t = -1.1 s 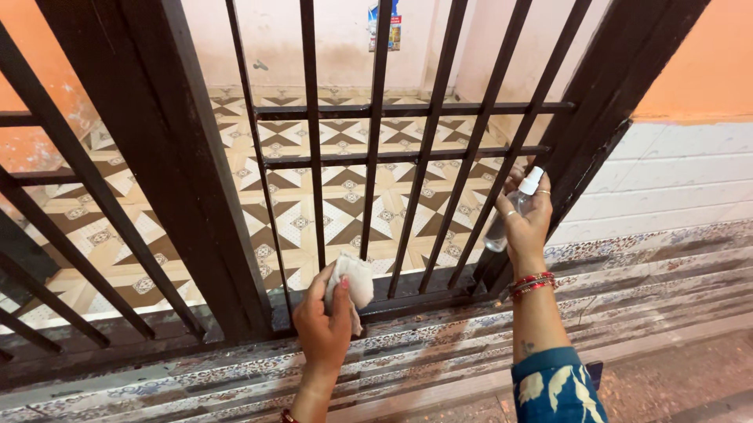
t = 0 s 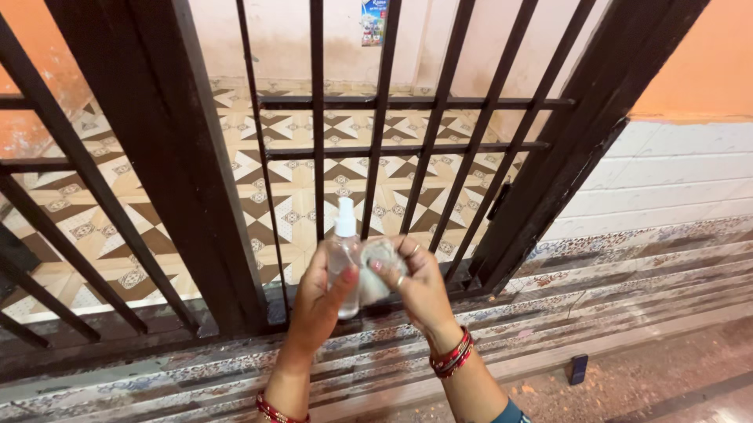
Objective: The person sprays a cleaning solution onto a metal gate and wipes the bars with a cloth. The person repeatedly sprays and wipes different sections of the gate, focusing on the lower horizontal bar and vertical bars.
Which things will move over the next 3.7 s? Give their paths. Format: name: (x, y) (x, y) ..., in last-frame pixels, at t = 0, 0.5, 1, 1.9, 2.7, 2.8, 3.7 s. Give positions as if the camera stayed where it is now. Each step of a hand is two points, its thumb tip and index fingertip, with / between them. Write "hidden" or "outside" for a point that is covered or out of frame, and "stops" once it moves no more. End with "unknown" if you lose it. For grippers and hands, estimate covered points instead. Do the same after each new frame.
clear spray bottle with white nozzle: (344, 261) (266, 236) (309, 235) (295, 231) (294, 244) (295, 239) (290, 229)
white cloth: (379, 268) (314, 220) (338, 307) (359, 290) (408, 217) (407, 231) (419, 215)
left hand: (349, 268)/(362, 250) (291, 230)/(272, 224) (321, 239)/(304, 215) (309, 230)/(285, 216) (310, 249)/(294, 238) (311, 244)/(293, 229) (309, 222)/(294, 215)
right hand: (374, 261)/(373, 245) (325, 220)/(323, 196) (343, 312)/(330, 296) (362, 294)/(351, 271) (406, 220)/(410, 191) (406, 233)/(408, 206) (421, 214)/(427, 195)

